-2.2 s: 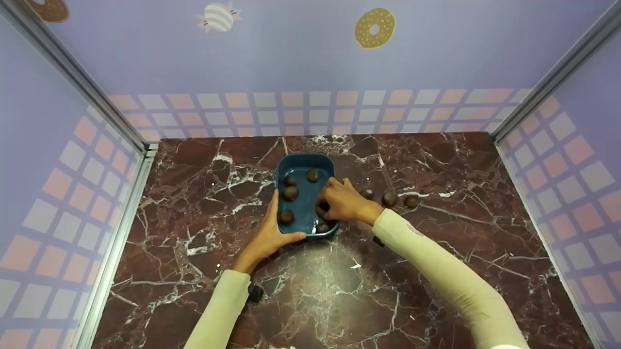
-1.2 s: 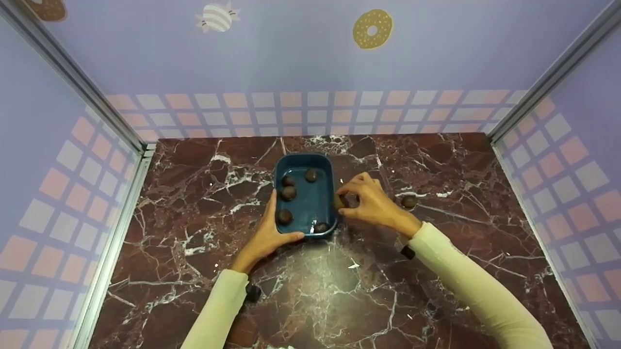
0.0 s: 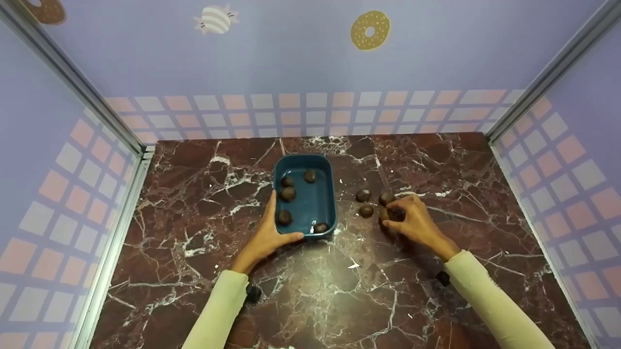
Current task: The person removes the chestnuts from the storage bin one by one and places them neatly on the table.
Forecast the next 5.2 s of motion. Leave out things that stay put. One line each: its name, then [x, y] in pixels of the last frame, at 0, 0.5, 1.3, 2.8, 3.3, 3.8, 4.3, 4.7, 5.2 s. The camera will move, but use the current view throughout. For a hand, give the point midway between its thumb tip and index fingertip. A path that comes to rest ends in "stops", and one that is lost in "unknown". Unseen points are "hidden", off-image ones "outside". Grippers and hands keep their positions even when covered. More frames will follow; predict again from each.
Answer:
brown chestnut: [320, 227] [320, 227] [320, 227] [320, 227] [321, 226] [321, 226] [321, 216] [331, 214] [361, 213]
right hand: [382, 210] [383, 210] [367, 208] [316, 214] [313, 221] [314, 224] [315, 216] [325, 212] [356, 210]

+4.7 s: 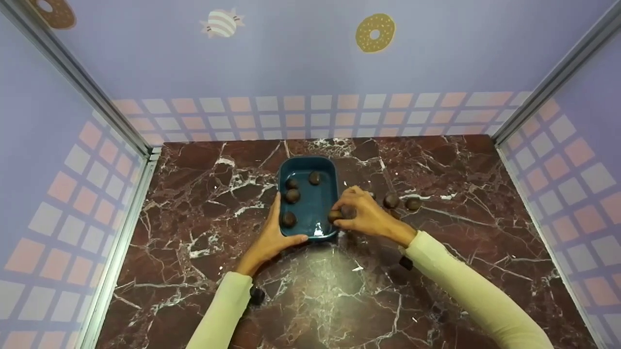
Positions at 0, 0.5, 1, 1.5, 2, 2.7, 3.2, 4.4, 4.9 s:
brown chestnut: [335, 216] [366, 216] [398, 215] [413, 218] [416, 218] [416, 218] [417, 218] hidden hidden
right hand: [329, 214] [360, 213] [393, 212] [410, 214] [413, 213] [413, 212] [418, 209] [374, 198] [348, 201]

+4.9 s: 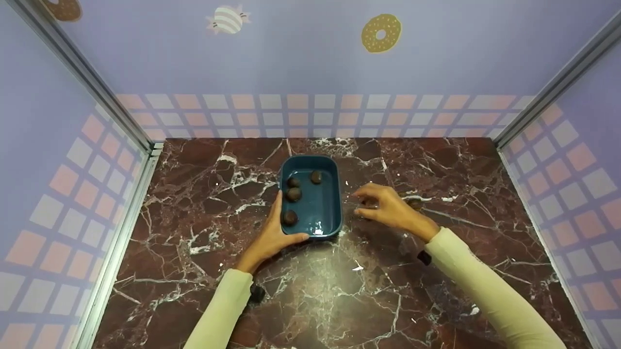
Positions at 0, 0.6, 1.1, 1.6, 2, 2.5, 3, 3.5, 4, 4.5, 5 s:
brown chestnut: [289, 218] [289, 218] [289, 218] [289, 218] [289, 218] [291, 217] [301, 208] [319, 206] [346, 212] [362, 227] [369, 233]
right hand: [350, 201] [319, 202] [303, 205] [293, 210] [289, 215] [286, 217] [294, 209] [314, 205] [340, 210] [356, 223] [364, 229]

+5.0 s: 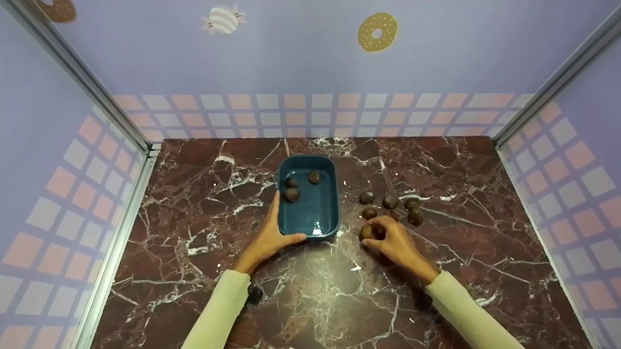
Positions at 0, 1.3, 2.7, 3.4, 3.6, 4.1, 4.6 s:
right hand: [362, 229] [368, 228] [337, 199] [309, 194] [306, 192] [294, 191] [290, 192]

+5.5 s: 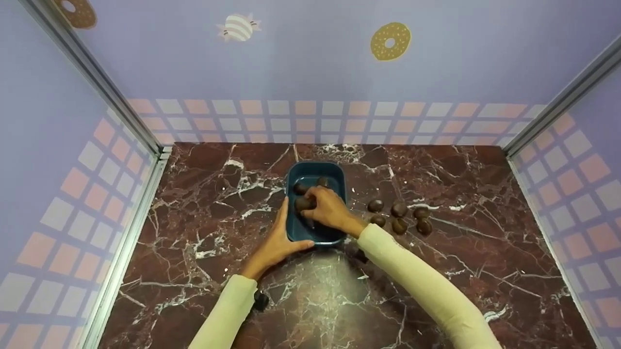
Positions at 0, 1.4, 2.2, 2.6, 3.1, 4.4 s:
brown chestnut: [303, 205] [340, 207] [370, 217] [379, 222] [390, 232] [403, 243]
right hand: [300, 203] [338, 207] [368, 216] [377, 222] [387, 231] [402, 242]

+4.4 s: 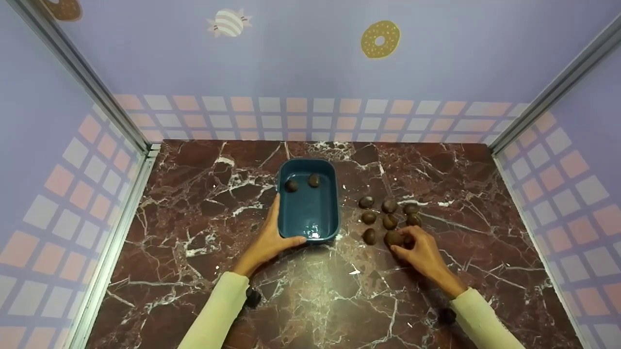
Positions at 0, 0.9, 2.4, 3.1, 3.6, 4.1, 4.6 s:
right hand: [392, 237] [394, 230] [337, 191] [309, 184] [299, 184] [291, 184] [286, 185]

